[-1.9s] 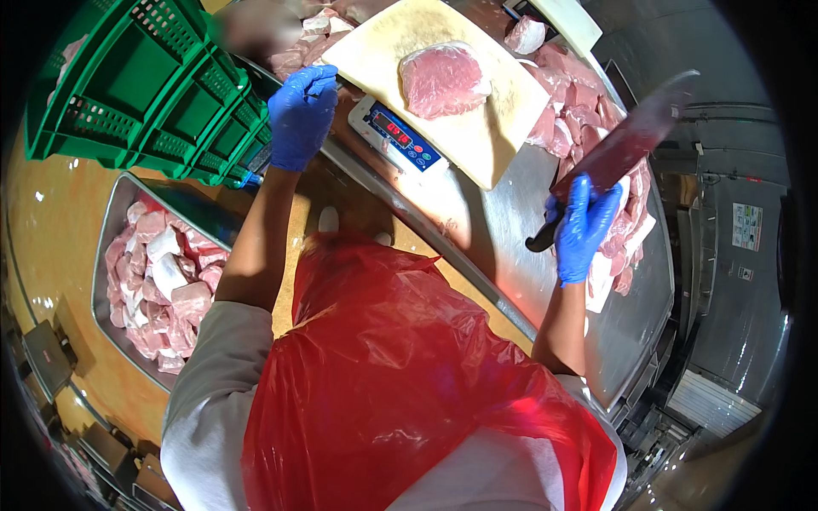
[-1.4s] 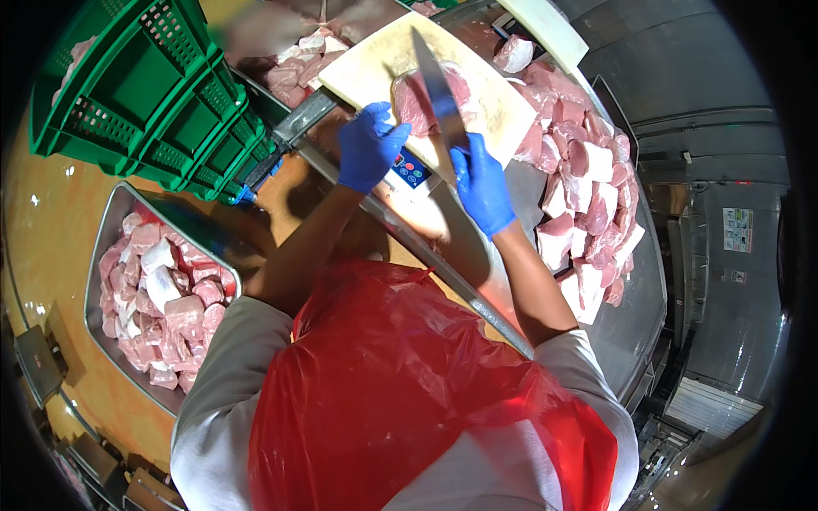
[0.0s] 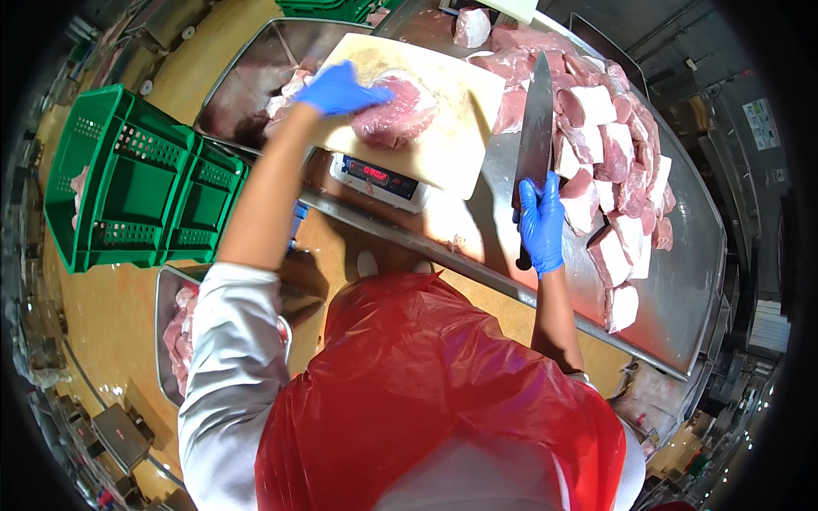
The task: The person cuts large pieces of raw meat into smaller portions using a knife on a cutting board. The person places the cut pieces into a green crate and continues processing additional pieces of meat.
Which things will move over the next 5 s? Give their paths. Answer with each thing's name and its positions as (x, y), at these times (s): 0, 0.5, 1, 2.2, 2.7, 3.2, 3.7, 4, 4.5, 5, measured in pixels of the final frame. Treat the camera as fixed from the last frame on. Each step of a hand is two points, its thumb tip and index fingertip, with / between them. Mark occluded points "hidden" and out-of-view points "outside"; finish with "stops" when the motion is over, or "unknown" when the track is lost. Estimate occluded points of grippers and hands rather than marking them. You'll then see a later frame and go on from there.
large black-handled knife: (534, 156) (556, 214) (522, 177) (355, 99) (426, 175) (471, 148) outside (600, 192) (542, 360) (551, 362)
round pink pork piece: (394, 111) (406, 108) (394, 111) (390, 94) (373, 102) (373, 102) (373, 102) hidden hidden hidden
left hand: (385, 98)/(350, 80) (398, 123)/(416, 88) (333, 61)/(348, 40) (341, 125)/(337, 130) (314, 137)/(313, 141) (61, 242)/(49, 227) (187, 214)/(188, 200) (397, 183)/(408, 175) (585, 172)/(588, 148) (571, 209)/(583, 193)
right hand: (524, 186)/(529, 183) (542, 236)/(549, 229) (514, 202)/(520, 199) (351, 103)/(360, 92) (465, 205)/(458, 186) (469, 145)/(460, 142) outside (589, 209)/(581, 197) (530, 365)/(526, 365) (543, 364)/(540, 362)

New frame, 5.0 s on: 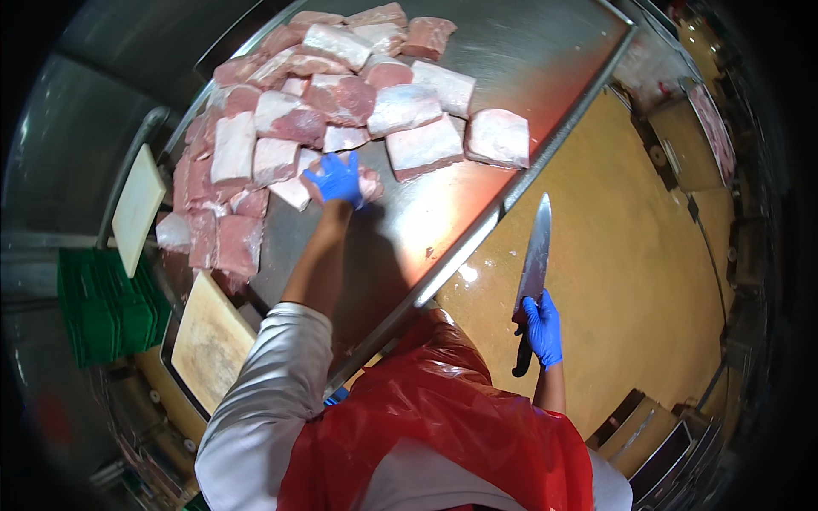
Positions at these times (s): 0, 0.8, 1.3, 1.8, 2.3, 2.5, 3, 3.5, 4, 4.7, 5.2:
large black-handled knife: (532, 281) (452, 237) (310, 318) (188, 359) (176, 423) (201, 423) (216, 413) (245, 418) (214, 417) (241, 414) (259, 388)
squarish pork piece with thin fat: (354, 187) (254, 322) (220, 381) (220, 381) (220, 381) (215, 388) (207, 400) (213, 401) (206, 385) (215, 404) (215, 404)
left hand: (361, 181)/(347, 157) (265, 332)/(261, 302) (248, 434)/(243, 425) (236, 431)/(225, 426) (219, 427)/(206, 420) (234, 418)/(222, 412) (246, 446)/(243, 440) (235, 413)/(226, 416) (246, 415)/(242, 418) (255, 416)/(251, 417) (255, 449)/(254, 452)
right hand: (526, 298)/(524, 295) (454, 256)/(452, 250) (318, 328)/(318, 322) (210, 382)/(203, 361) (205, 435)/(198, 423) (225, 429)/(213, 424) (234, 417)/(224, 409) (289, 429)/(275, 424) (227, 424)/(215, 413) (271, 418)/(264, 415) (273, 382)/(259, 382)

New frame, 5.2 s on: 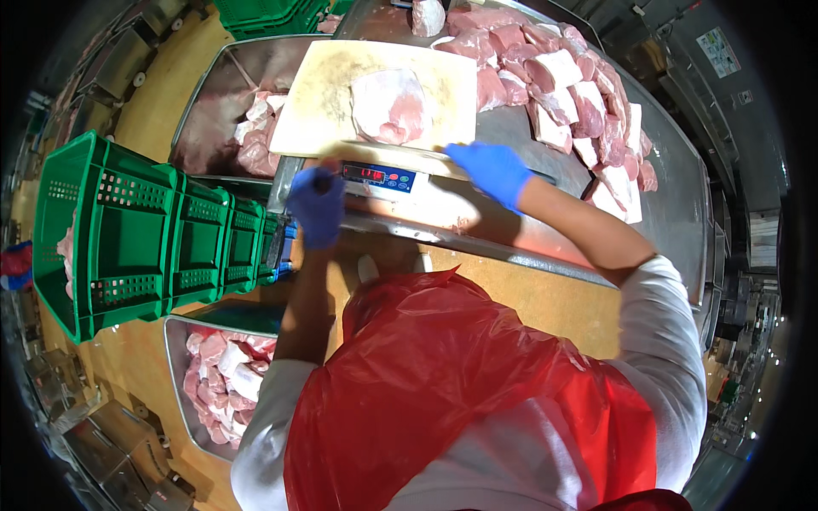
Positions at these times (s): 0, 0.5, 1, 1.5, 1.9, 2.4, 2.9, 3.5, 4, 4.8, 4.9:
large black-handled knife: (441, 155) (461, 131) (413, 135) (465, 108) (488, 121) (429, 100) (443, 141) (485, 93) (496, 91) (365, 112) (354, 110)
left hand: (329, 174)/(323, 175) (111, 168)/(102, 157) (417, 219)/(423, 208) (415, 159)/(412, 148) (328, 158)/(326, 151) (398, 166)/(390, 151) (391, 176)/(388, 172) (156, 158)/(153, 158) (396, 98)/(355, 65) (361, 140)/(351, 139) (360, 140)/(350, 141)
right hand: (465, 168)/(452, 153) (487, 165)/(492, 158) (428, 140)/(415, 133) (499, 136)/(501, 130) (507, 146)/(509, 148) (464, 134)/(464, 127) (468, 145)/(460, 138) (505, 126)/(508, 123) (506, 128)/(507, 127) (396, 142)/(397, 125) (387, 139)/(387, 122)

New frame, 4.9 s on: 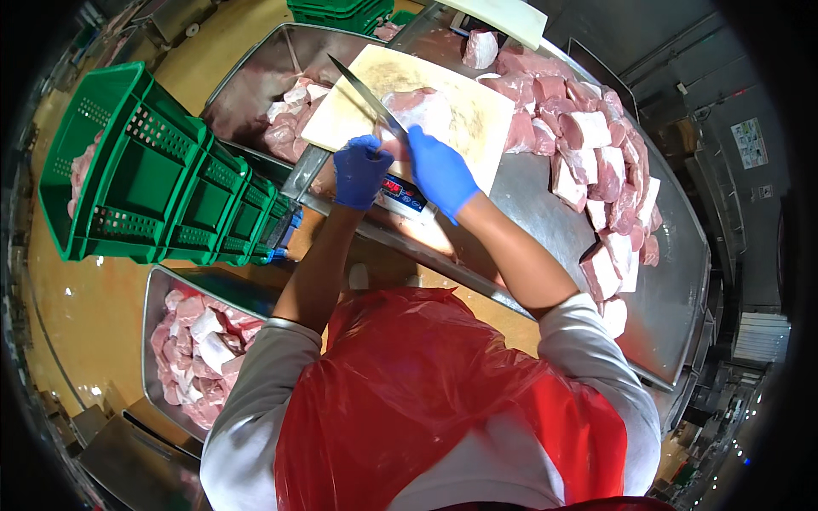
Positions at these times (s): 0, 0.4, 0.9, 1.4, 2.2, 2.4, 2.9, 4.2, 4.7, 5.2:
large black-handled knife: (389, 120) (466, 195) (387, 150) (493, 191) (439, 125) (526, 150) (538, 168) (532, 364) (564, 297) (540, 149)
long pork loin with white fat cap: (584, 130) (584, 130) (584, 130) (584, 130) (584, 130) (584, 130) (584, 130) (577, 122) (509, 109) (402, 123)
small pork trimming: hidden (373, 155) (375, 156) (379, 141) (118, 137) (74, 175) hidden hidden hidden hidden
left hand: (385, 150)/(376, 149) (366, 163)/(360, 166) (377, 166)/(369, 157) (280, 109)/(274, 93) (142, 123)/(130, 128) (71, 160)/(64, 147) (433, 120)/(414, 87) (566, 129)/(567, 105) (504, 111)/(506, 84) (340, 147)/(341, 137)
right hand: (412, 156)/(416, 140) (503, 219)/(499, 206) (414, 188)/(420, 175) (508, 243)/(510, 230) (449, 156)/(453, 151) (524, 181)/(527, 172) (534, 197)/(537, 197) (515, 377)/(515, 380) (553, 315)/(556, 314) (532, 189)/(538, 181)

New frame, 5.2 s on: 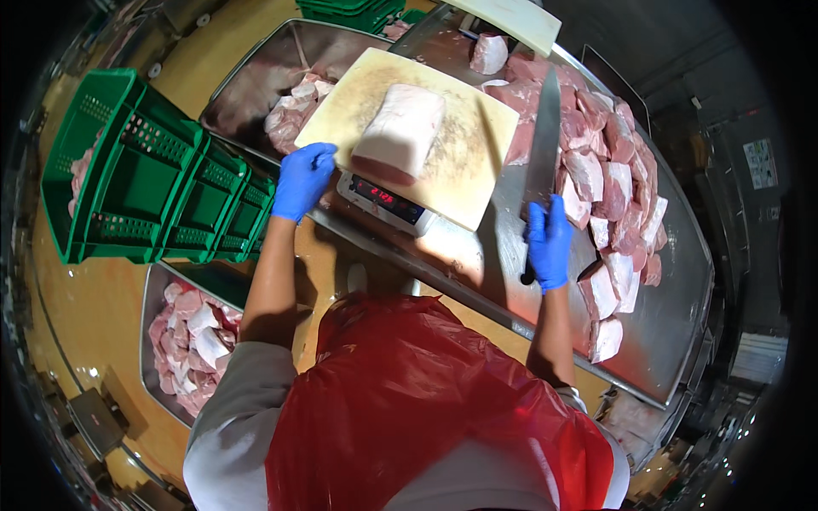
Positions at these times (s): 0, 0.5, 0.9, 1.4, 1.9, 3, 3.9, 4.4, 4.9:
large black-handled knife: (542, 166) (370, 120) (426, 232) (369, 165) (500, 191) (517, 162) (503, 183) (463, 183) (528, 205)
long pork loin with white fat cap: (399, 133) (411, 122) (407, 133) (401, 131) stops
thin pork slice: hidden hidden hidden hidden hidden hidden (393, 180) (375, 189) (68, 169)
left hand: (334, 156)/(336, 145) (358, 159)/(359, 152) (340, 166)/(339, 165) (349, 161)/(339, 167) unknown
right hand: (530, 209)/(538, 200) (375, 168)/(384, 151) (447, 270)/(450, 252) (389, 208)/(398, 194) (504, 229)/(509, 225) (536, 189)/(539, 183) (533, 204)/(536, 195) (498, 202)/(495, 194) (520, 243)/(526, 238)

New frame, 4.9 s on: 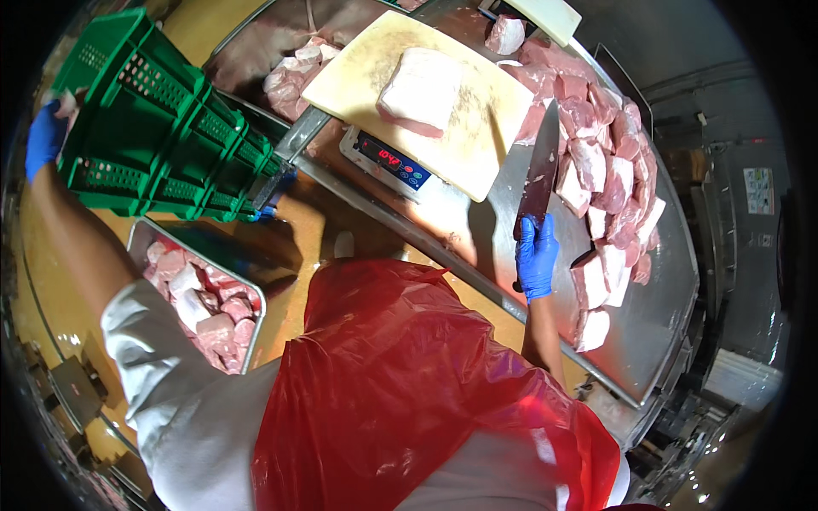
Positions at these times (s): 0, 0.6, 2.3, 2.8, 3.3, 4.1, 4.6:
large black-handled knife: (538, 185) (543, 188) (523, 221) (562, 172) (479, 164) (470, 205) (442, 126)
long pork loin with white fat cap: (421, 91) (437, 97) (459, 108) (453, 101) (426, 100) (426, 100) (433, 105)
left hand: (84, 72)/(79, 60) (440, 130)/(468, 126) (186, 62)/(176, 56) (467, 145)/(478, 121) (389, 110)/(380, 91) (365, 106)/(350, 101) (407, 124)/(390, 117)
right hand: (527, 221)/(532, 217) (533, 222)/(537, 222) (545, 264)/(548, 247) (531, 197)/(532, 199) (475, 210)/(487, 204) (494, 241)/(497, 227) (453, 174)/(461, 168)

